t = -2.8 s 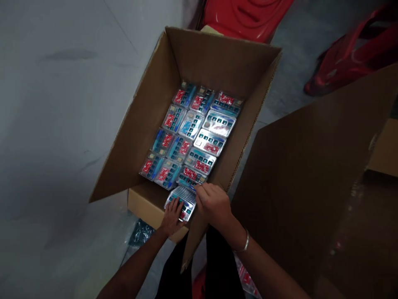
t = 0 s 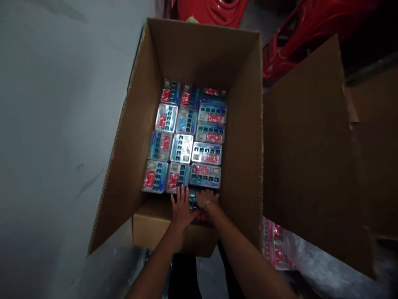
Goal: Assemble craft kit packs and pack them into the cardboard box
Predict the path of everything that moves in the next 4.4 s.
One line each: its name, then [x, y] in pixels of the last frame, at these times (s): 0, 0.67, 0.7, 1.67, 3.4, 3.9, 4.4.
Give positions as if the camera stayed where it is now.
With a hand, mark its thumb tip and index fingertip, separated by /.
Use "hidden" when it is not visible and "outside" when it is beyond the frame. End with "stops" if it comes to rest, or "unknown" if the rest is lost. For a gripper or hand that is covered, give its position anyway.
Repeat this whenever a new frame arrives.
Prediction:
left hand: [198, 208]/[188, 189] [189, 199]/[188, 182] [190, 196]/[190, 180] [195, 194]/[196, 179] [203, 242]/[203, 216] unknown
right hand: [198, 192]/[201, 196] [201, 203]/[201, 193] [201, 203]/[201, 192] [201, 195]/[205, 184] unknown

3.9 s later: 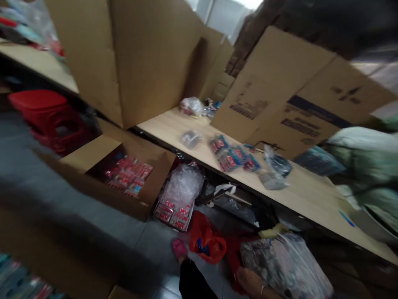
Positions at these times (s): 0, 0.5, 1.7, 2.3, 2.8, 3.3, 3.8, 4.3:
stack of blue craft kit packs: [229, 161] [229, 161] [189, 207] outside outside outside outside outside
right hand: [242, 271]/[242, 274] [250, 165]/[244, 168] [196, 210]/[187, 203] outside outside outside outside outside

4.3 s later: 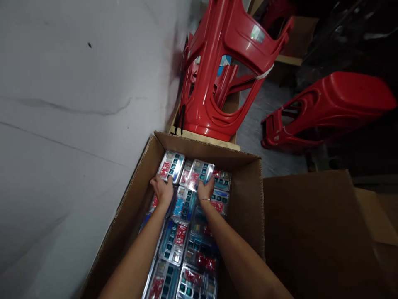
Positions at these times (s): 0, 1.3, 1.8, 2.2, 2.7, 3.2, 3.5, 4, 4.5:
stack of blue craft kit packs: [171, 167] [159, 204] [162, 199] stops
left hand: [169, 176]/[161, 174] [157, 216]/[145, 214] [158, 207]/[152, 207] [159, 208]/[155, 208] [177, 194]/[171, 181] [179, 208]/[171, 193] [180, 207]/[173, 193] [142, 237]/[139, 225] [155, 259]/[145, 243]
right hand: [200, 179]/[206, 174] [179, 172]/[181, 169] [176, 169]/[180, 167] [174, 167]/[179, 167] [191, 211]/[194, 207] [178, 178]/[180, 174] [173, 173]/[177, 171] [172, 231]/[176, 226] [178, 223]/[179, 212]

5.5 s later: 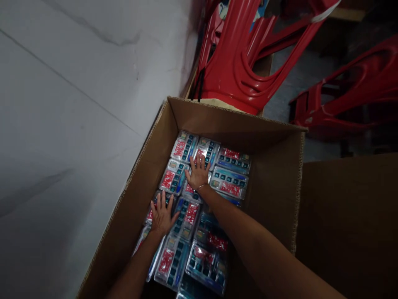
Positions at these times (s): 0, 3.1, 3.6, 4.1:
stack of blue craft kit packs: hidden hidden outside [185, 218]

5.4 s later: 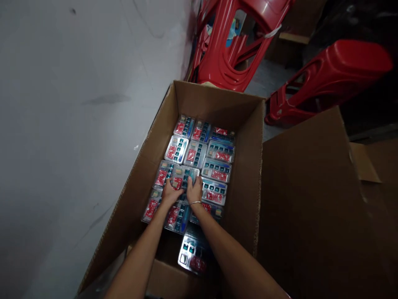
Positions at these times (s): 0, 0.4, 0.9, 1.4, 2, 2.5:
stack of blue craft kit packs: [185, 181] [185, 182] [181, 207] [181, 212] [170, 225] [158, 207]
left hand: [182, 190]/[174, 178] [184, 192]/[175, 181] [181, 221]/[173, 203] [178, 224]/[172, 206] [168, 240]/[162, 219] [156, 218]/[149, 203]
right hand: [190, 177]/[195, 175] [191, 179]/[194, 178] [191, 205]/[194, 201] [189, 209]/[191, 206] [179, 225]/[183, 215] [166, 206]/[167, 202]

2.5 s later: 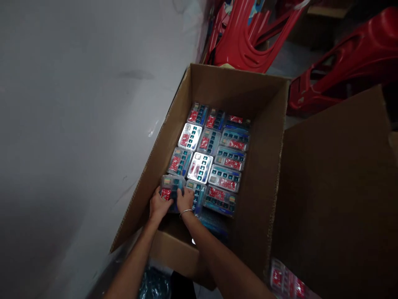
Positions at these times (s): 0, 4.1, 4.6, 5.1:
left hand: [171, 199]/[163, 186] [155, 184]/[157, 172] unknown
right hand: [179, 189]/[180, 187] [235, 128]/[237, 122] outside unknown

